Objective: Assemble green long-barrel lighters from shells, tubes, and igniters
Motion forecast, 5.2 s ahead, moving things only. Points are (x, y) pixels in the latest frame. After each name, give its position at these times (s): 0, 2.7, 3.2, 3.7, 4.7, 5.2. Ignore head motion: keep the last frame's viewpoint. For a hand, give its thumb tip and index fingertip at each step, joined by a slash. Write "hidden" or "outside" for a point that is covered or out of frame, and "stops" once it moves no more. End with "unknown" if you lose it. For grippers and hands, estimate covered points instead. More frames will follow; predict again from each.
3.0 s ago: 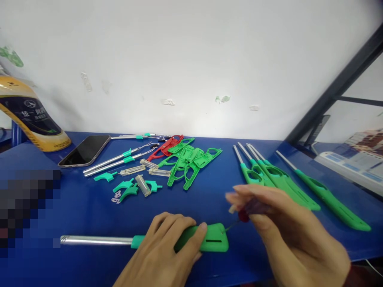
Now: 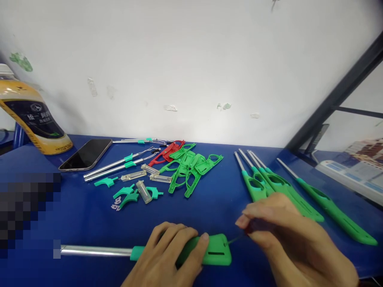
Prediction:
assembled green long-barrel lighter: (157, 253) (240, 190) (241, 189) stops
screwdriver with red and clear handle: (246, 230) (215, 219) stops
green lighter shell half: (207, 164) (207, 164) (207, 164) (203, 165) (191, 207) (175, 262)
right hand: (241, 226)/(245, 218) (240, 202)/(239, 193) (239, 185)/(234, 184) (208, 182)/(205, 169) unknown

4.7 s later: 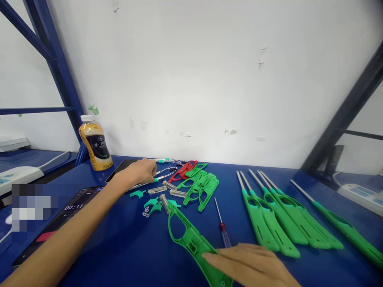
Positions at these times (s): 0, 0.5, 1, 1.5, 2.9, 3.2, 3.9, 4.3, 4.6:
green lighter shell half: (205, 217) (195, 253) (204, 248) (203, 247) (202, 252) stops
metal tube with teal collar and wires: (149, 179) (150, 175) (153, 229) (150, 244) hidden (151, 253) (148, 256) stops
left hand: (156, 183)/(154, 175) (155, 176)/(153, 168) (149, 230)/(157, 225) (149, 242)/(161, 234) unknown

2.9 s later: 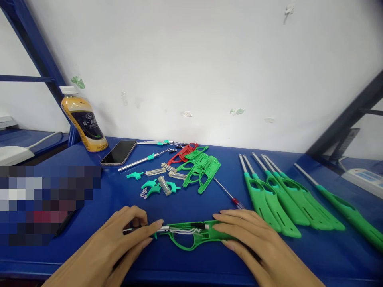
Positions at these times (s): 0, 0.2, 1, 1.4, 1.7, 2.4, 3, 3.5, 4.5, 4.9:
right hand: (226, 240)/(212, 227) (226, 238)/(211, 224) (227, 238)/(210, 226) (226, 238)/(210, 226) (227, 238)/(209, 226) (205, 232)/(197, 223) (198, 227)/(192, 227) (197, 230)/(193, 234) (199, 234)/(188, 237) (201, 232)/(189, 232)

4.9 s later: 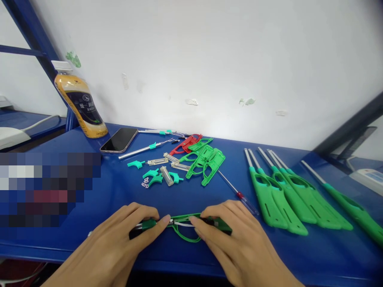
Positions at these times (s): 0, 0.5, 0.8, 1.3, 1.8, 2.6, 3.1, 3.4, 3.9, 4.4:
right hand: (206, 225)/(192, 224) (206, 225)/(192, 227) (200, 228)/(187, 225) (180, 214)/(175, 221) (177, 217)/(175, 222) (180, 215)/(174, 223) (180, 212)/(175, 224) (183, 215)/(176, 226) (182, 219)/(175, 228) (184, 218)/(174, 228)

